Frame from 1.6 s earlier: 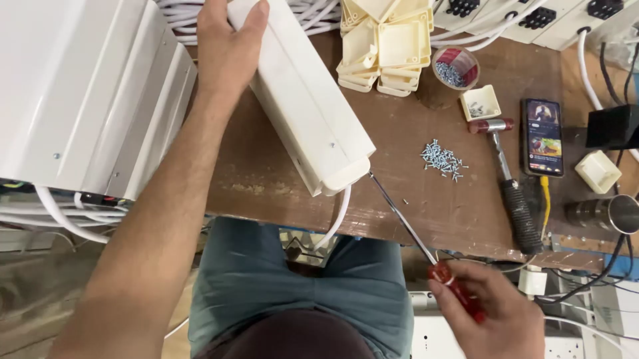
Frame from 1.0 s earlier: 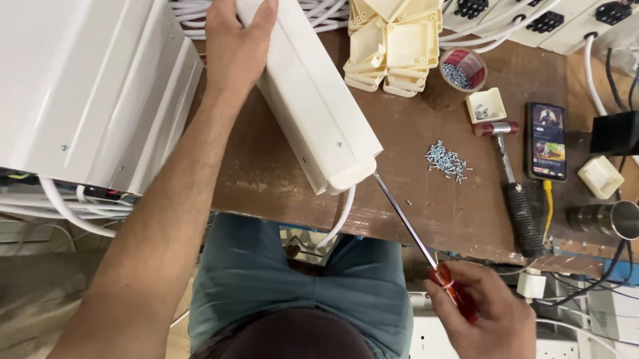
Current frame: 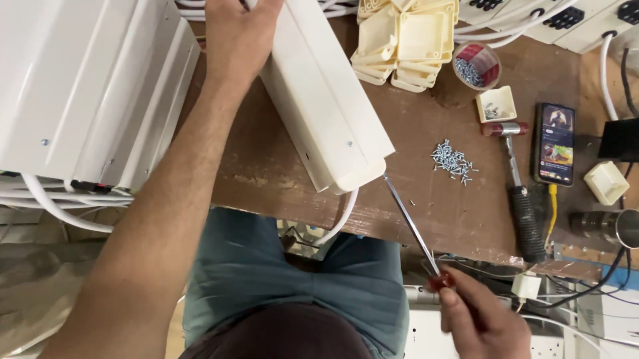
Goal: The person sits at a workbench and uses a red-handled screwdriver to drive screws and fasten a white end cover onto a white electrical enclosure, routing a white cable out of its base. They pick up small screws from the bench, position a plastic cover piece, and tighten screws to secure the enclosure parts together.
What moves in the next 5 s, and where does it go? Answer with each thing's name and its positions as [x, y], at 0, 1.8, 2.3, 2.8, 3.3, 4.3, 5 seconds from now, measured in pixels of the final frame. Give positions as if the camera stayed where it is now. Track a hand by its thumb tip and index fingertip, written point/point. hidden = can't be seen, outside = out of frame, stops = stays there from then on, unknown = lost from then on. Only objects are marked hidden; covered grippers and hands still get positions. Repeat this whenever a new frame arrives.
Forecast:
red-handled screwdriver: [433, 265] [442, 257] [443, 262] [442, 262] [439, 256] [436, 255] [438, 250]
right hand: [449, 295]/[449, 273] [451, 290]/[465, 264] [469, 279]/[451, 263] [464, 275]/[445, 273] [449, 282]/[457, 266] [451, 286]/[448, 272] [454, 276]/[453, 262]

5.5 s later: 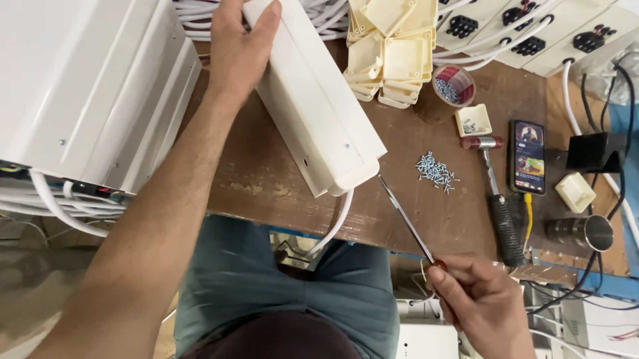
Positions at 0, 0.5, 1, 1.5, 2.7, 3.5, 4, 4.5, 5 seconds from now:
red-handled screwdriver: [427, 254] [423, 280] [381, 270] [381, 268] [376, 269] [377, 273] [373, 269] stops
left hand: [276, 6]/outside [271, 6]/outside [270, 6]/outside [268, 6]/[261, 14] [262, 10]/[256, 4] stops
right hand: [436, 276]/[434, 265] [436, 310]/[442, 284] [383, 295]/[399, 275] [381, 289]/[396, 271] [380, 296]/[389, 285] [394, 290]/[383, 285] [388, 287]/[387, 282] [373, 286]/[390, 269] [382, 287]/[386, 275]

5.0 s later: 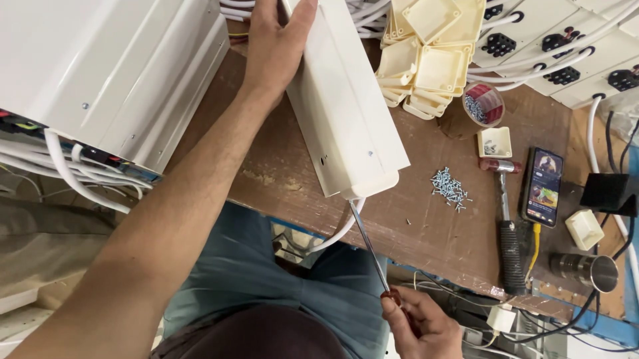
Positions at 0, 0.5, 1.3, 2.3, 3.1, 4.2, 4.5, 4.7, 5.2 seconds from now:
red-handled screwdriver: [383, 280] [389, 287] [286, 216] [341, 122] [491, 279] [519, 261] [531, 266] stops
white electrical enclosure with cable: [340, 100] [343, 99] [354, 104] [354, 101] [365, 108] [365, 108] [365, 108] [365, 108] [357, 113]
left hand: outside [317, 8]/outside [311, 189]/[331, 202] [369, 142]/[360, 97] [427, 332]/[445, 264] [356, 320]/[359, 298] [357, 319]/[357, 297] [353, 323]/[354, 301] [337, 310]/[338, 288]
right hand: [388, 301]/[393, 289] [404, 296]/[386, 298] [389, 234]/[375, 233] [392, 184]/[362, 196] [428, 292]/[438, 286] [495, 279]/[516, 271] [450, 264]/[496, 249] [362, 217]/[444, 174] [347, 196]/[406, 181]

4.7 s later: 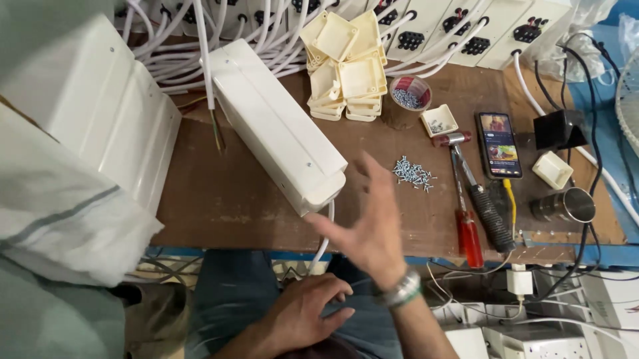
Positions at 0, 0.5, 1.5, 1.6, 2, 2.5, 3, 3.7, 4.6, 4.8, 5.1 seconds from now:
white electrical enclosure with cable: [277, 128] [279, 132] [292, 161] [294, 161] [294, 161] [295, 160] [291, 149] [299, 147] [295, 152] [304, 153] [298, 146]
left hand: [348, 313]/[344, 293] [330, 306]/[327, 287] [337, 307]/[335, 287] [337, 305]/[335, 287] [339, 307]/[337, 289] [338, 307]/[335, 289] [333, 306]/[327, 290] [320, 299]/[318, 281] [314, 303]/[313, 286] [317, 296]/[315, 279] [329, 295]/[327, 277]
right hand: [316, 214]/[365, 156] [295, 200]/[341, 172] [358, 232]/[340, 242] [355, 233]/[340, 242] [364, 225]/[346, 246] [362, 225]/[343, 248] [311, 228]/[363, 175] [309, 220]/[331, 192] [305, 230]/[322, 206] [308, 229]/[323, 210] [317, 221]/[345, 193]

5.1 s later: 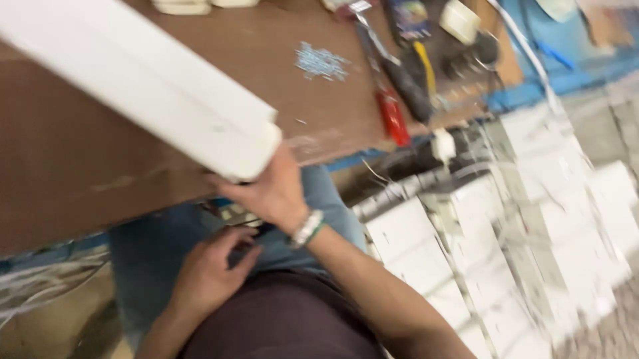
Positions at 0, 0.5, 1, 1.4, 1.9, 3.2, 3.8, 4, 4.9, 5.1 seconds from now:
white electrical enclosure with cable: [140, 85] [195, 156] [104, 175] [109, 187] [93, 196] [94, 203] [272, 196] [403, 201] [455, 264] [448, 258]
left hand: [259, 252]/[252, 233] [138, 210]/[139, 174] [95, 228]/[75, 206] [115, 236]/[110, 222] [104, 245]/[106, 230] [100, 265]/[111, 242] [203, 234]/[199, 203] [314, 216]/[299, 188] [413, 255]/[398, 252] [415, 258]/[397, 244]
right hand: [212, 182]/[238, 135] [230, 200]/[256, 143] [231, 240]/[219, 186] [233, 239]/[239, 174] [218, 224]/[230, 173] [225, 261]/[228, 237] [300, 343]/[306, 344] [370, 338]/[364, 339] [434, 312]/[394, 309] [414, 290]/[380, 288]

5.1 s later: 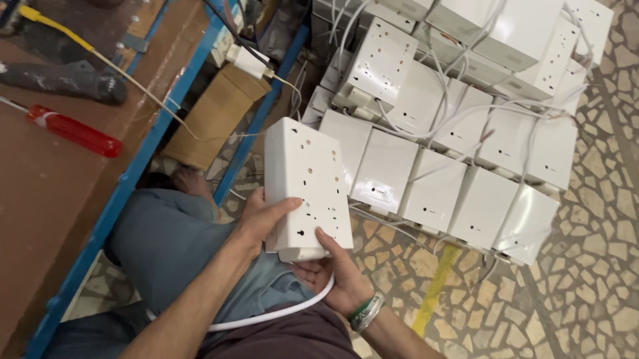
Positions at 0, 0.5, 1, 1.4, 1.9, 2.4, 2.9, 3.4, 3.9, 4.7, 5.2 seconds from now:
white electrical enclosure with cable: [307, 189] [316, 164] [390, 110] [439, 66] [427, 74] [398, 82] [398, 82] [398, 82] [398, 82] hidden hidden
left hand: [297, 203]/[285, 191] [301, 180]/[298, 173] [336, 229]/[337, 222] [267, 242]/[279, 241] [252, 250]/[264, 251] [265, 250]/[277, 248] [221, 336]/[236, 307] outside/[113, 332] outside/[108, 336] outside outside
right hand: [324, 232]/[302, 249] [333, 206]/[320, 204] [410, 150]/[393, 154] [453, 94]/[442, 95] [432, 105]/[418, 112] [404, 133]/[402, 139] [296, 223]/[300, 230] outside/[593, 37] outside outside outside

